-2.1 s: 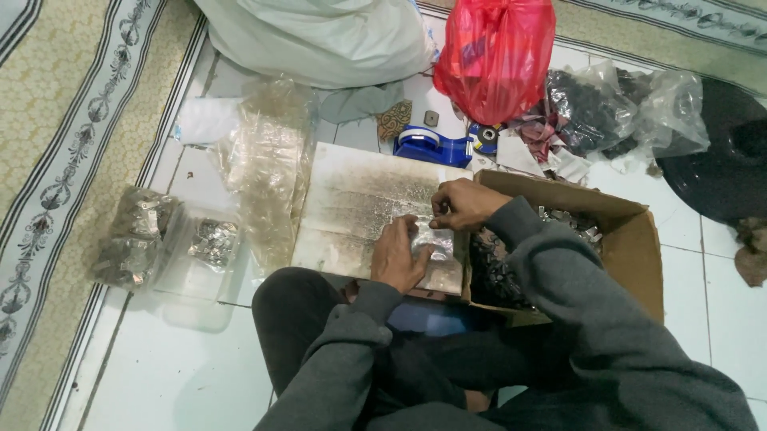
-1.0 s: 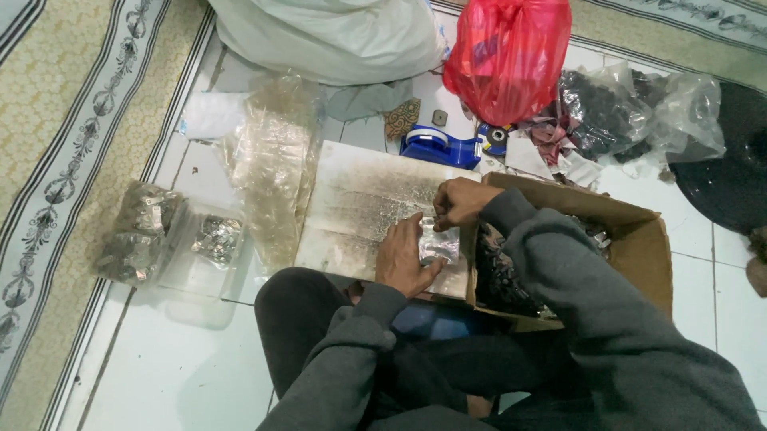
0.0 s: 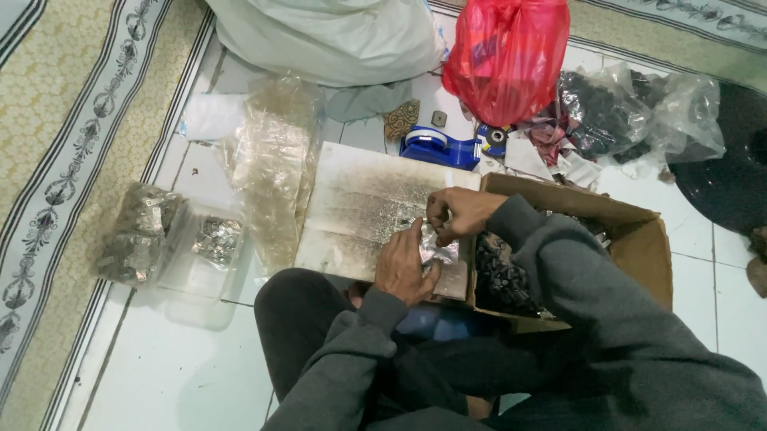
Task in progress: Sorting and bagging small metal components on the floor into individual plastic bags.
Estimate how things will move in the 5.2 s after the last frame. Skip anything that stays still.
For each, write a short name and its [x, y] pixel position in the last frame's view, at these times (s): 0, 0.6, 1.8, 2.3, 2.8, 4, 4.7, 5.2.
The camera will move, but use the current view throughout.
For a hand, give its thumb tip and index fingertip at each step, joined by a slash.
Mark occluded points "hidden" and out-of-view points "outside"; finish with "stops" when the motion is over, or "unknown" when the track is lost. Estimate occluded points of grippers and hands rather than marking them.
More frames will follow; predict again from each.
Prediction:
small clear plastic bag of metal parts: [435, 244] [435, 245] [433, 240] [434, 238] [438, 241] [427, 240] [424, 232] [434, 239]
left hand: [434, 261]/[420, 220] [439, 267]/[429, 234] [439, 270]/[431, 243] [440, 269]/[431, 242] [441, 270]/[434, 235] [439, 270]/[423, 217] [425, 233]/[406, 207] [421, 237]/[423, 230]
right hand: [437, 241]/[447, 235] [432, 228]/[438, 224] [429, 220]/[433, 213] [433, 219]/[436, 214] [431, 214]/[437, 215] [419, 245]/[428, 213] [432, 233]/[434, 213] [444, 243]/[441, 230]

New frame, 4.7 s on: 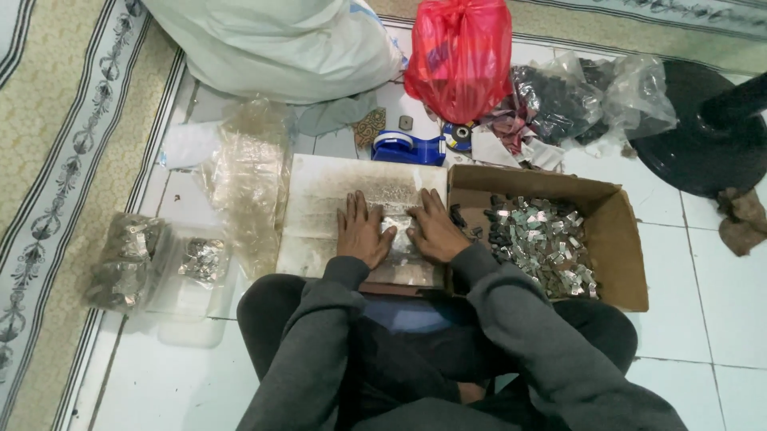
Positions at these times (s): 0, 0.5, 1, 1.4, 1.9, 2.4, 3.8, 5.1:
small clear plastic bag of metal parts: [398, 227] [406, 232] [398, 234] [388, 229] [385, 234] [254, 230] [192, 261] [209, 262]
left hand: [397, 228]/[379, 206] [394, 232]/[394, 224] [389, 247]/[390, 240] [393, 252]/[354, 204] [400, 240]/[378, 215] [249, 234]/[230, 226] [196, 295]/[189, 269] [211, 280]/[198, 274]
right hand: [405, 228]/[407, 210] [416, 234]/[410, 222] [409, 238]/[408, 231] [396, 243]/[406, 221] [383, 221]/[388, 216] [261, 208]/[267, 206] [212, 289]/[228, 282] [291, 258]/[282, 243]

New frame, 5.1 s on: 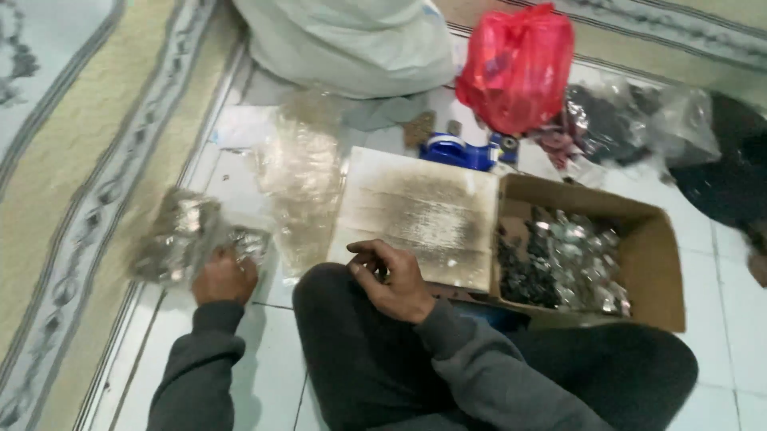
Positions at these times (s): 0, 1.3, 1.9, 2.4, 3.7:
left hand: [246, 265]/[233, 256] [561, 319]/[560, 277] [543, 324]/[542, 317] [547, 326]/[539, 326] [559, 302]/[561, 298]
right hand: [356, 265]/[350, 248] [571, 319]/[561, 284] [558, 318]/[553, 299] [569, 324]/[555, 319] [555, 338]/[554, 318]

